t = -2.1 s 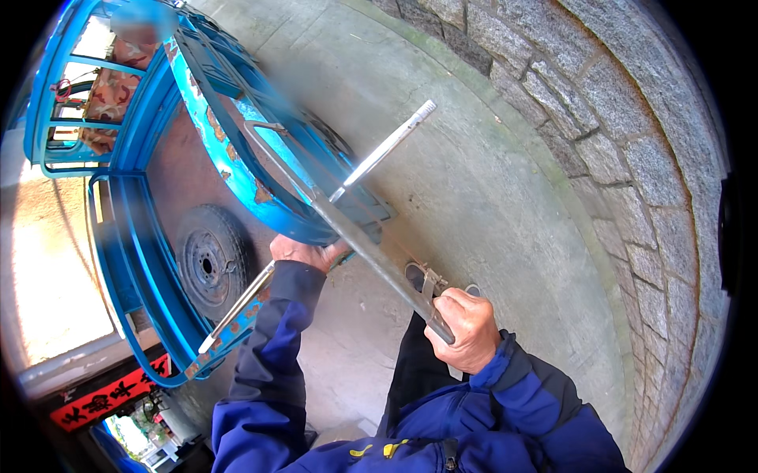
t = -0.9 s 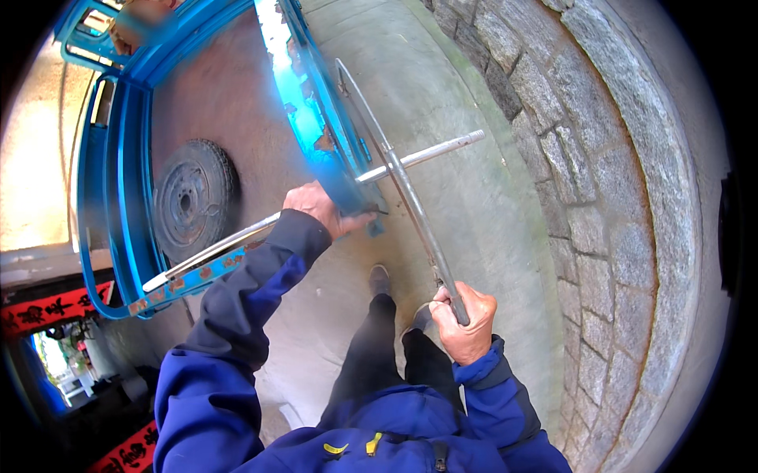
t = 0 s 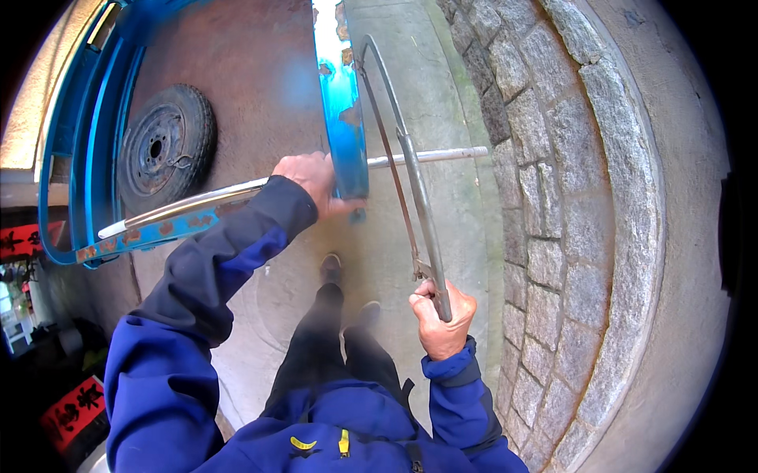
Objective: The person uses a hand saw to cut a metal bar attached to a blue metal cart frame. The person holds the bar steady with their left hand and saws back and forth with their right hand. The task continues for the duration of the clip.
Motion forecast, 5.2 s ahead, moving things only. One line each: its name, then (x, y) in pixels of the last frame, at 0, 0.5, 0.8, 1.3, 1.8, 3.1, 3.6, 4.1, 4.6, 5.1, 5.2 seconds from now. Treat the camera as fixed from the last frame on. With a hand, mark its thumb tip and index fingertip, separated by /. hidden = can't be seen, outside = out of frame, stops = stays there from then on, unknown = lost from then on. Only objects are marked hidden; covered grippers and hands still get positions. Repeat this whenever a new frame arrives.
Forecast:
metal hacksaw: (415, 177) (415, 169) (415, 172) (416, 170) (420, 177) (420, 175) (422, 175) (424, 182) (424, 189) (426, 193) (427, 195)
right hand: (417, 297)/(422, 294) (417, 287)/(422, 286) (419, 289)/(423, 289) (420, 286)/(424, 286) (421, 293)/(427, 291) (422, 289)/(425, 288) (426, 293)/(430, 291) (429, 304)/(431, 302) (427, 308)/(430, 306) (428, 310)/(431, 309) (430, 315)/(433, 314)

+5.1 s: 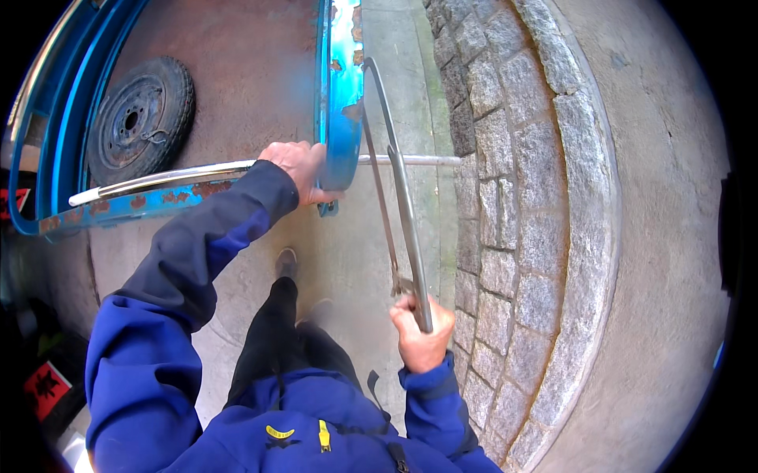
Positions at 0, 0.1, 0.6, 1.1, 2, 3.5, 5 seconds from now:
metal hacksaw: (404, 193) (404, 195) (395, 164) (398, 176) (403, 157) (406, 169) (403, 154)
right hand: (398, 302)/(400, 301) (399, 307)/(402, 306) (387, 272)/(390, 270) (394, 289)/(398, 288) (393, 261)/(395, 260) (396, 285)/(398, 282) (392, 265)/(394, 265)

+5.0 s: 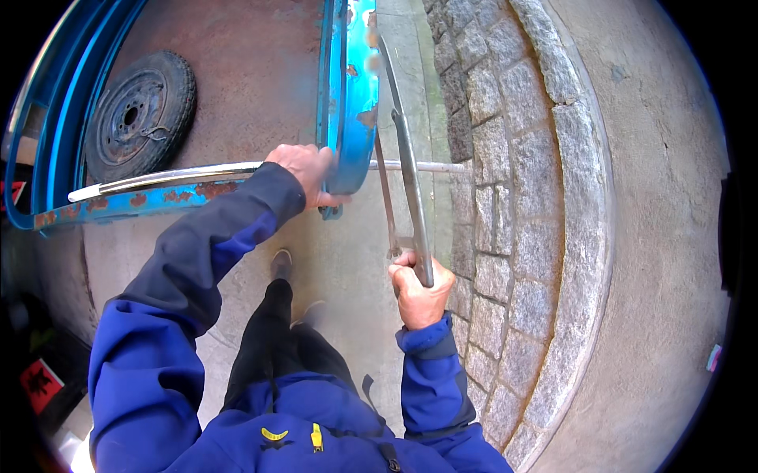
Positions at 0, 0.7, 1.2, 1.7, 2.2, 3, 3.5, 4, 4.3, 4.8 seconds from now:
metal hacksaw: (407, 160) (410, 171) (411, 174) (415, 187) (416, 182) (408, 167) (405, 186) (405, 167) (408, 171) (410, 189)
right hand: (395, 269)/(396, 269) (398, 281)/(400, 278) (396, 284)/(398, 282) (397, 297)/(398, 295) (394, 290)/(395, 289) (389, 277)/(390, 277) (391, 297)/(392, 297) (387, 274)/(390, 274) (389, 280)/(392, 280) (394, 298)/(395, 297)

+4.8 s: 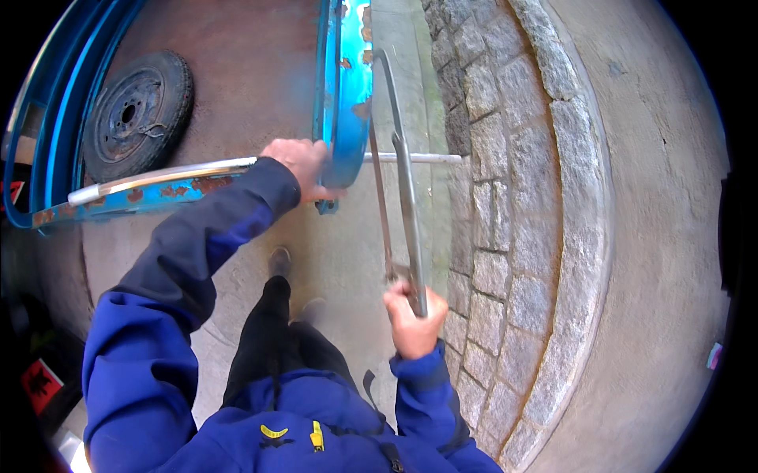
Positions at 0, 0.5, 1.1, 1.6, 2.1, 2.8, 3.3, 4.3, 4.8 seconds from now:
metal hacksaw: (405, 181) (407, 188) (404, 186) (397, 192) (395, 187) (392, 187) (391, 157) (389, 158) (393, 149)
right hand: (391, 291)/(392, 290) (391, 295)/(392, 294) (385, 298)/(388, 297) (382, 299)/(383, 299) (388, 300)/(390, 300) (375, 295)/(378, 295) (371, 269)/(374, 271) (370, 261)/(372, 263) (369, 254)/(373, 255)

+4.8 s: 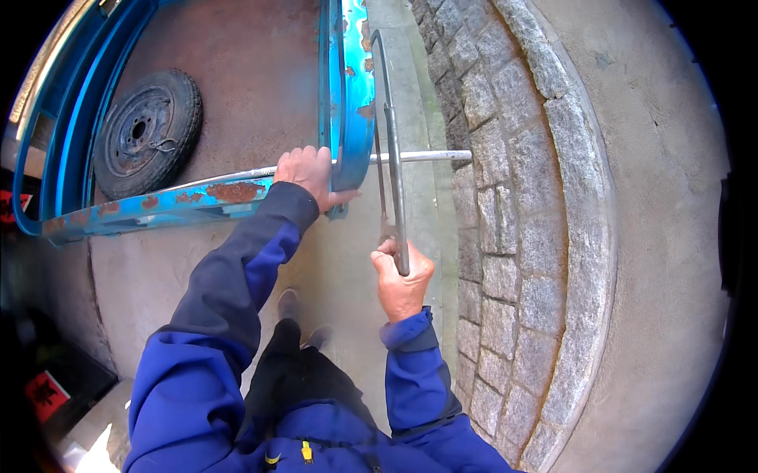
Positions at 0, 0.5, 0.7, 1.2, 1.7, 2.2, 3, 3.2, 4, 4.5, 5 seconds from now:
metal hacksaw: (394, 153) (389, 154) (382, 160) (393, 151) (395, 168) (400, 184) (394, 153) (388, 151) (388, 138) (395, 174) (395, 144)
right hand: (378, 254)/(381, 255) (370, 257)/(375, 257) (368, 257)/(373, 257) (380, 249)/(383, 252) (386, 278)/(390, 280) (389, 294)/(392, 296) (381, 250)/(383, 253) (376, 253)/(381, 254) (376, 226)/(380, 227) (377, 280)/(382, 280) (384, 236)/(387, 240)

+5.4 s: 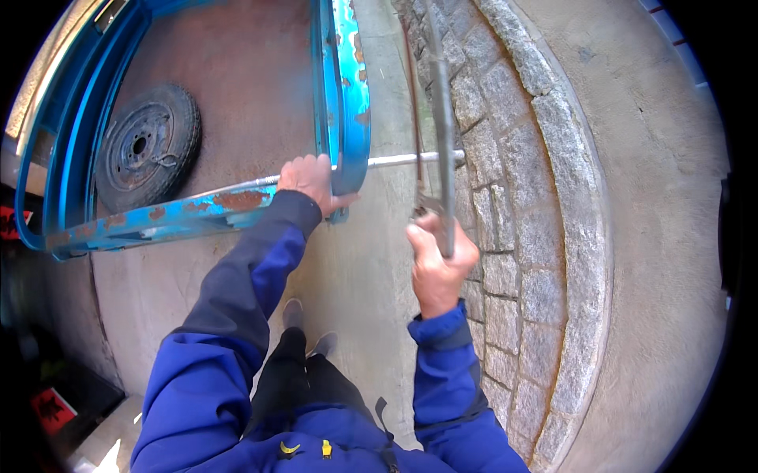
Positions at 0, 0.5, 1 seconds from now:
metal hacksaw: (442, 112) (501, 222) (517, 207)
long silver metal bar: (284, 179) (260, 161) (179, 183)
left hand: (353, 196)/(322, 174) (350, 199)/(318, 171) (209, 171)/(192, 174)
right hand: (416, 232)/(422, 231) (464, 348)/(468, 342) (493, 336)/(494, 329)

